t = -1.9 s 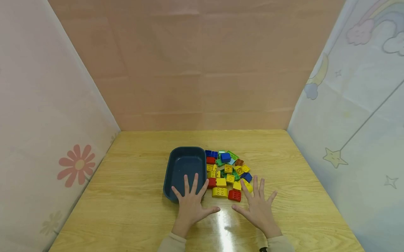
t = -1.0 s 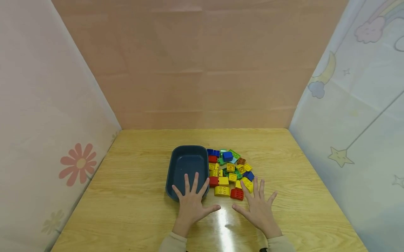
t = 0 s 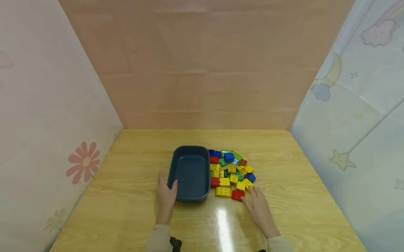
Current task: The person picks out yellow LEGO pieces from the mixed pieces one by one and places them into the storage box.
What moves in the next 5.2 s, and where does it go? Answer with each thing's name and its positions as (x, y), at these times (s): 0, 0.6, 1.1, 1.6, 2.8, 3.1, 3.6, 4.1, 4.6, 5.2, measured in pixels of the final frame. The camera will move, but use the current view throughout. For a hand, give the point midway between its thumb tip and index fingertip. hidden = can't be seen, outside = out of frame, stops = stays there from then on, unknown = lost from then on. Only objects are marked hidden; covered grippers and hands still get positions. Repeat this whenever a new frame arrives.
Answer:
small yellow brick: (241, 186) (240, 185) (241, 185) (241, 183) (185, 182) (180, 188) (181, 192) (182, 193) stops
right hand: (249, 194) (247, 187) (245, 188) (243, 185) (188, 188) (182, 195) (184, 198) (183, 199) (184, 194) (211, 182)

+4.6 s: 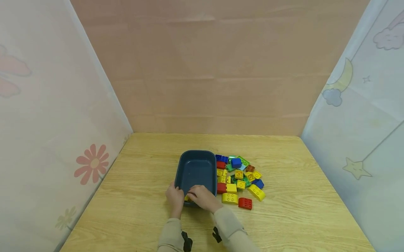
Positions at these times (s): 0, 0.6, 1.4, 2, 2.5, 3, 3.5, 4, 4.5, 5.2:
long curved yellow brick: (230, 198) (229, 198) (229, 198) (228, 198) (228, 192) (212, 182) (202, 194) (201, 199) stops
right hand: (190, 198) (217, 187) (233, 202) (233, 203) (233, 199) (218, 188) (207, 198) (205, 205) (205, 203) (225, 180)

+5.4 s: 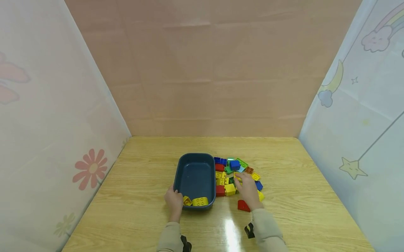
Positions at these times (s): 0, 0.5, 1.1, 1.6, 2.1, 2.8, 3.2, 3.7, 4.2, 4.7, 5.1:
long curved yellow brick: (261, 196) (261, 196) (253, 193) (254, 193) (246, 186) (207, 179) (195, 186) (190, 192) stops
square yellow brick: (240, 187) (240, 187) (240, 187) (240, 187) (239, 185) (248, 196) stops
right hand: (238, 180) (262, 189) (259, 190) (257, 195) (253, 190) (212, 182) (198, 189) (193, 194) (194, 198) (202, 191) (227, 181)

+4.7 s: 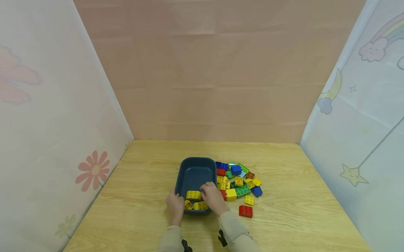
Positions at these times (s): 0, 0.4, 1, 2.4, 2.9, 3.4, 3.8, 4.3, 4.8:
square yellow brick: (249, 200) (249, 200) hidden (238, 179) (207, 182) hidden hidden hidden hidden
right hand: (203, 194) (229, 185) (250, 197) (239, 181) (210, 185) (206, 197) (208, 201) stops

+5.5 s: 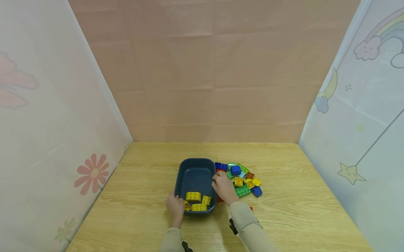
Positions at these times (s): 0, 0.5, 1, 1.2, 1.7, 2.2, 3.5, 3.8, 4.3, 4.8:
square golden-yellow brick: (239, 182) hidden hidden hidden (237, 178) (218, 173) hidden hidden hidden (204, 196)
right hand: (216, 184) (235, 181) (237, 182) (237, 182) (236, 179) (220, 173) (205, 198) (205, 200) (204, 193) (223, 185)

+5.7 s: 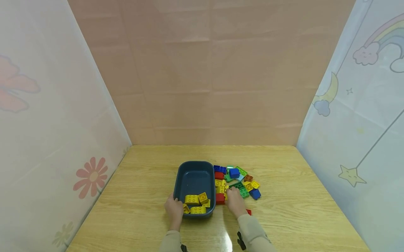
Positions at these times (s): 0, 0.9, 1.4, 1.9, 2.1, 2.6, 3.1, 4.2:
tall bright yellow brick: (227, 197) (227, 190) (217, 179) (200, 184) (199, 187) (198, 192) stops
right hand: (230, 202) (230, 193) (219, 183) (201, 188) (200, 191) (202, 197) (200, 194) (221, 191)

